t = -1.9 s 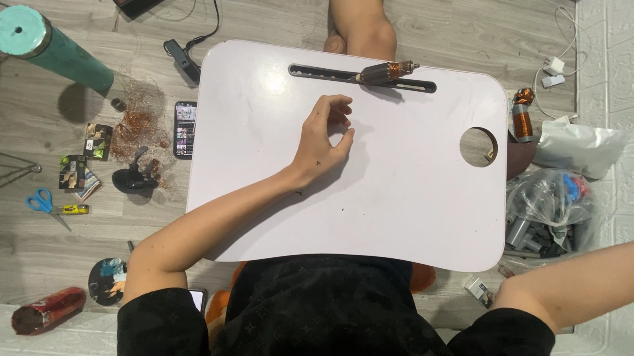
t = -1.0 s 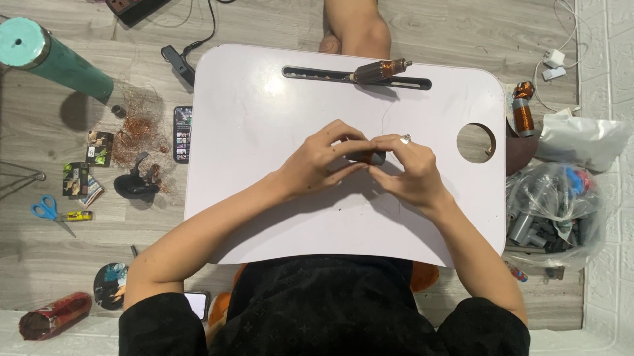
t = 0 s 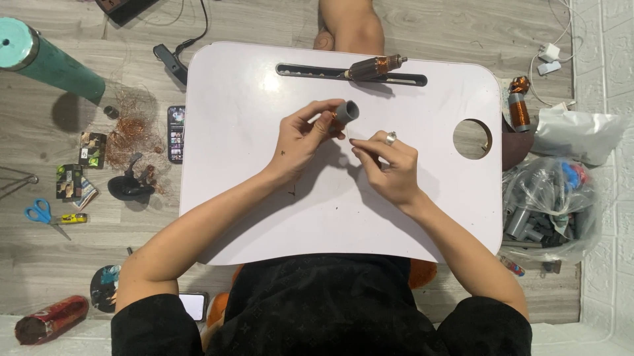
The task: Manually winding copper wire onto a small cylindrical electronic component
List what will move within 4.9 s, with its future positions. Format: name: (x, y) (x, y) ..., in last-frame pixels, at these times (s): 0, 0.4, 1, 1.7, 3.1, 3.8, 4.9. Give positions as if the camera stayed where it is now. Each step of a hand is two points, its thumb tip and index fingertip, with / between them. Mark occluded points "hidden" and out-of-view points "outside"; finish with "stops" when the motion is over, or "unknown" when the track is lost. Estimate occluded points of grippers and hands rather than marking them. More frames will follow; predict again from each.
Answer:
small grey plastic tube wound with copper wire: (340, 117) (346, 122) (362, 154) (351, 122) (355, 145) (348, 124) (347, 133)
left hand: (331, 110)/(343, 99) (348, 127)/(348, 107) (361, 156)/(370, 130) (354, 130)/(356, 108) (350, 150)/(356, 134) (353, 130)/(349, 112) (354, 142)/(356, 124)
right hand: (355, 145)/(349, 142) (351, 159)/(347, 157) (370, 138)/(367, 142) (357, 148)/(354, 153) (385, 133)/(372, 136) (363, 150)/(363, 154) (365, 135)/(355, 138)

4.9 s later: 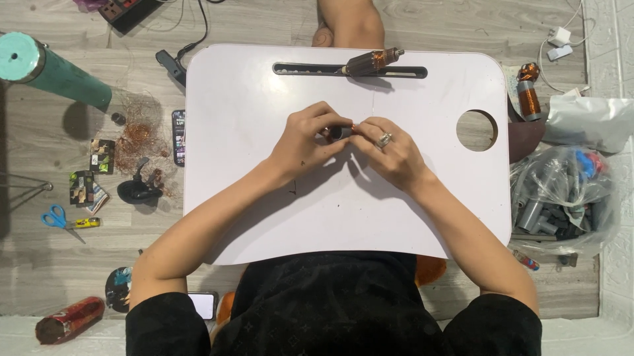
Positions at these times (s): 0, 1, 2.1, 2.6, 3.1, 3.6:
small grey plastic tube wound with copper wire: (342, 132) (353, 131) (350, 136) (427, 36) (614, 61) outside
left hand: (350, 140)/(351, 122) (347, 139)/(348, 120) (359, 148)/(354, 122) (342, 144)/(342, 111) (345, 145)/(347, 114) (371, 88)/(373, 50)
right hand: (360, 133)/(350, 136) (353, 139)/(361, 122) (352, 136)/(349, 128) (414, 45)/(425, 20) (613, 47)/(604, 50) (618, 16)/(617, 10)

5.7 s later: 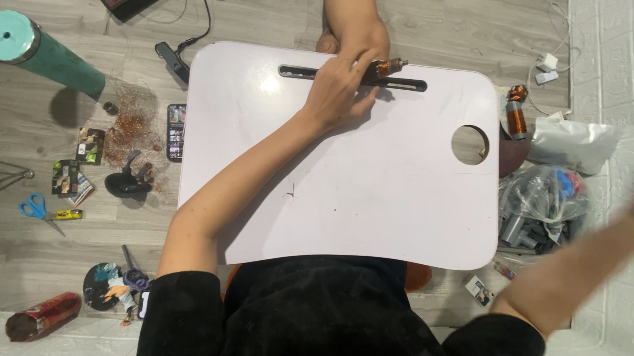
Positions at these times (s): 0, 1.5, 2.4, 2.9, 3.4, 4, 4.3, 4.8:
small grey plastic tube wound with copper wire: hidden (365, 138) (354, 118) (354, 116) (362, 139) (349, 109) (368, 146) (359, 137)
left hand: (372, 82)/(371, 50) (366, 147)/(369, 126) (361, 127)/(357, 104) (359, 122)/(358, 102) (362, 144)/(370, 125) (350, 119)/(353, 97) (361, 148)/(374, 128) (356, 142)/(366, 126)
right hand: (633, 133)/outside (354, 147)/(384, 116) (357, 150)/(381, 130) (354, 146)/(348, 145) (380, 129)/(374, 133) (361, 143)/(358, 146) (383, 123)/(380, 123) (381, 130)/(376, 130)

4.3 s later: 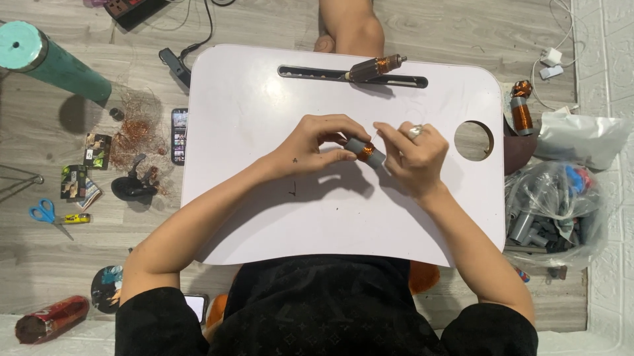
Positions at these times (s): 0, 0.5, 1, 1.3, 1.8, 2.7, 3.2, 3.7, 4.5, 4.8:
small grey plastic tube wound with copper wire: (366, 152) (357, 144) (352, 124) (361, 153) (349, 118) (351, 108) (362, 134) (360, 126) stops
left hand: (359, 155)/(371, 135) (354, 148)/(363, 133) (348, 128)/(353, 111) (354, 154)/(364, 140) (347, 125)/(347, 109) (354, 118)/(346, 102) (357, 141)/(357, 125) (356, 132)/(359, 114) (355, 133)/(355, 115) (355, 136)/(353, 116)
right hand: (380, 129)/(378, 129) (378, 136)/(374, 136) (365, 146)/(365, 149) (377, 136)/(376, 139) (360, 146)/(361, 148) (357, 140)/(356, 124) (381, 124)/(366, 125) (356, 137)/(363, 114) (350, 136)/(362, 117) (357, 135)/(362, 115)

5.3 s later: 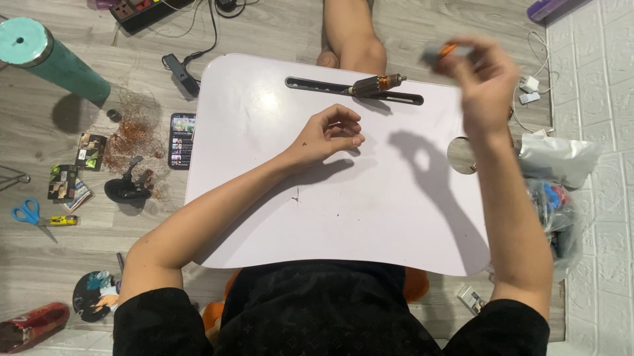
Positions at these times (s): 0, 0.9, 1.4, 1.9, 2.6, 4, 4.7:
small grey plastic tube wound with copper wire: (443, 55) (626, 63) (588, 80) (551, 97) (366, 149) (355, 132) (364, 144)
left hand: (358, 144)/(359, 123) (358, 140)/(361, 128) (361, 140)/(364, 129) (352, 128)/(349, 115) (362, 152)/(372, 145) (364, 141)/(361, 118) (365, 155)/(371, 133)
right hand: (444, 60)/(454, 40) outside/(632, 72) unknown

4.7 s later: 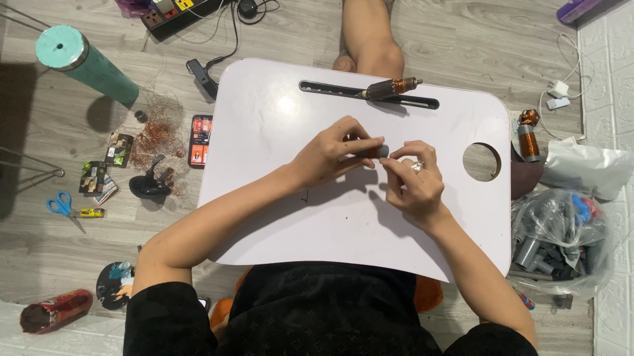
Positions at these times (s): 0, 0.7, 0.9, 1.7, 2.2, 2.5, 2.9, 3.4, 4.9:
small grey plastic tube wound with copper wire: (372, 151) (370, 145) (362, 134) (355, 146) (309, 76) (307, 70) (333, 99) (369, 145) (363, 139)
left hand: (374, 162)/(381, 140) (375, 156)/(376, 134) (367, 142)/(366, 122) (356, 144)/(371, 136) (298, 72)/(315, 63) (300, 69)/(313, 59) (333, 98)/(341, 86) (368, 142)/(377, 130) (370, 142)/(377, 124)
right hand: (388, 158)/(381, 160) (377, 159)/(371, 164) (371, 163)/(367, 164) (390, 161)/(391, 142) (419, 133)/(406, 130) (408, 144)/(397, 145) (404, 153)/(403, 120) (380, 153)/(379, 151) (384, 159)/(378, 164)

